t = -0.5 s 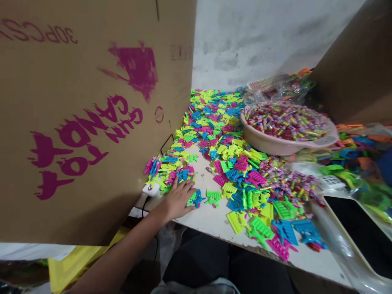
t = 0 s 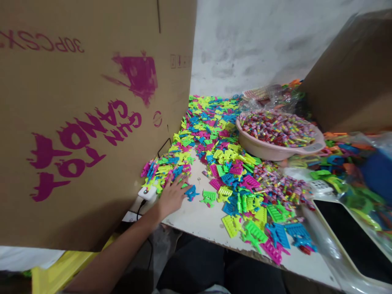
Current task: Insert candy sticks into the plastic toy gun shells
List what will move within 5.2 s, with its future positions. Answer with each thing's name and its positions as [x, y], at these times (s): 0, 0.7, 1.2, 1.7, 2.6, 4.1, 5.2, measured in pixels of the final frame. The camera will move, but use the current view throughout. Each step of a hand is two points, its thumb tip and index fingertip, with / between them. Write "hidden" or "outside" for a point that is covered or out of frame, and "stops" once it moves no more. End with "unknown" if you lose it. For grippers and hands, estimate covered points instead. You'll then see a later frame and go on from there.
green toy gun shell: [209, 198] [209, 198] [209, 198] [211, 198] [234, 246] [233, 257] [178, 171]
wrapped candy stick: hidden hidden [231, 236] [253, 257] [255, 263] [251, 268] hidden
left hand: [184, 195]/[192, 187] [207, 180]/[208, 174] [233, 236]/[233, 232] [212, 202]/[211, 194] [244, 250]/[238, 235] [246, 263]/[231, 249] [180, 176]/[181, 166]

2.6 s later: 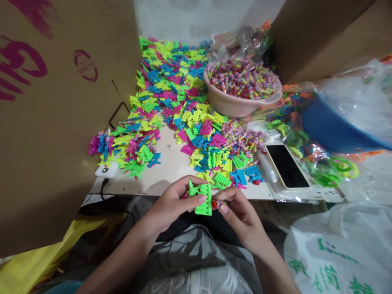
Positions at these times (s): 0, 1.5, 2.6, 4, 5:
green toy gun shell: [201, 197] [199, 207] [135, 139] hidden hidden
yellow toy gun shell: hidden hidden hidden [200, 190] [201, 200]
wrapped candy stick: hidden hidden hidden [217, 198] [216, 210]
left hand: [209, 198]/[205, 187] [211, 207]/[199, 200] [138, 144]/[138, 132] [210, 193]/[204, 181] [209, 204]/[203, 197]
right hand: [222, 205]/[218, 202] [218, 213]/[222, 219] [253, 174]/[248, 168] [217, 203]/[218, 199] [214, 211]/[218, 218]

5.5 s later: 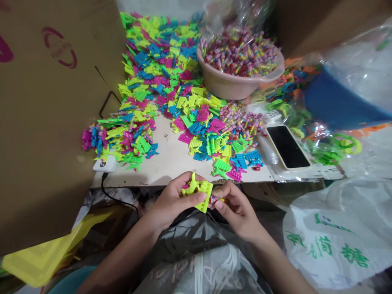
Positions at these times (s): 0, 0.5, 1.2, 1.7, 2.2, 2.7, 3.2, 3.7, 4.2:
yellow toy gun shell: [199, 192] [200, 195] [196, 190] [200, 194] [201, 195] [202, 200] [203, 203] [198, 202] [198, 206]
wrapped candy stick: [217, 199] [218, 202] [215, 196] [220, 199] [220, 202] [218, 209] [220, 212] [216, 212] [215, 216]
left hand: [207, 194]/[201, 186] [207, 200]/[200, 193] [202, 193]/[195, 188] [210, 196]/[201, 188] [209, 198]/[202, 190] [209, 201]/[205, 194] [212, 205]/[205, 197] [208, 205]/[202, 196] [210, 207]/[200, 200]
right hand: [216, 202]/[220, 204] [217, 207]/[221, 209] [217, 202]/[218, 204] [217, 202]/[221, 202] [217, 207]/[223, 210] [221, 213]/[221, 219] [221, 215]/[220, 220] [216, 218]/[218, 224] [215, 221]/[217, 226]

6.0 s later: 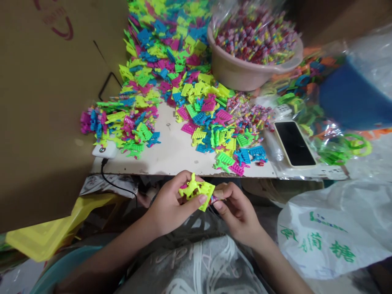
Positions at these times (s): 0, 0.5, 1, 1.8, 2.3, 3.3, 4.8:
yellow toy gun shell: [199, 192] [198, 196] [195, 193] [199, 207] [203, 216] hidden [205, 210]
wrapped candy stick: [216, 199] [213, 205] [212, 201] [215, 204] [216, 209] [224, 216] [230, 214]
left hand: [208, 198]/[201, 187] [206, 202]/[201, 193] [203, 197]/[196, 189] [204, 204]/[197, 208] [200, 223]/[205, 225] unknown
right hand: [215, 202]/[220, 206] [216, 207]/[220, 217] [214, 204]/[216, 212] [218, 209]/[213, 210] [224, 216]/[213, 218] [229, 222]/[227, 226] [229, 222]/[232, 217]

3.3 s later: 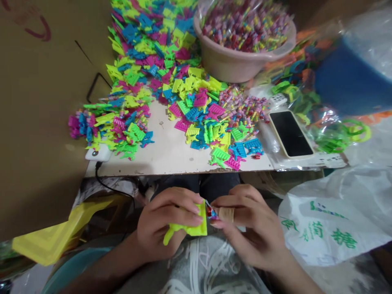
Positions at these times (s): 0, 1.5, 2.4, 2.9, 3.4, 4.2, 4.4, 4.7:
yellow toy gun shell: hidden [191, 210] [197, 202] [194, 194] [193, 194] [105, 113] [91, 118] [91, 118]
wrapped candy stick: [213, 213] [220, 211] [214, 199] [209, 203] [208, 200] hidden hidden hidden
right hand: [219, 219]/[216, 224] [220, 219]/[221, 214] [196, 215]/[214, 207] [201, 208]/[205, 190] [203, 203]/[200, 185] [257, 131]/[250, 131] [255, 129]/[250, 129] [271, 131]/[269, 130]

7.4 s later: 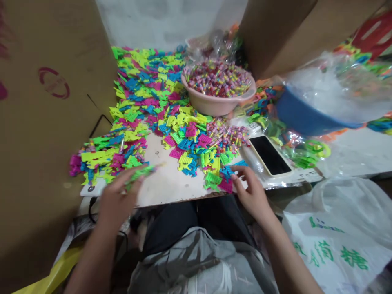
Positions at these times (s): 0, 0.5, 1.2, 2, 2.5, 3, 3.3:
green toy gun shell: [138, 174] [101, 149] [94, 155] stops
yellow toy gun shell: [185, 162] [185, 162] [186, 163] [187, 200] [187, 201] [192, 208] [188, 212]
wrapped candy stick: hidden hidden [242, 150] [205, 202] [204, 202] [206, 204] [204, 211]
left hand: [144, 176]/[147, 169] [111, 160]/[103, 146] [189, 166]/[187, 161] [199, 200]/[194, 195] [199, 206]/[195, 200] [196, 207]/[199, 207] [195, 213]/[195, 213]
right hand: [231, 175]/[228, 170] [237, 150]/[237, 149] [239, 152]/[236, 151] [206, 199]/[203, 203] [206, 201]/[204, 206] [208, 206]/[211, 215] [205, 212]/[209, 220]

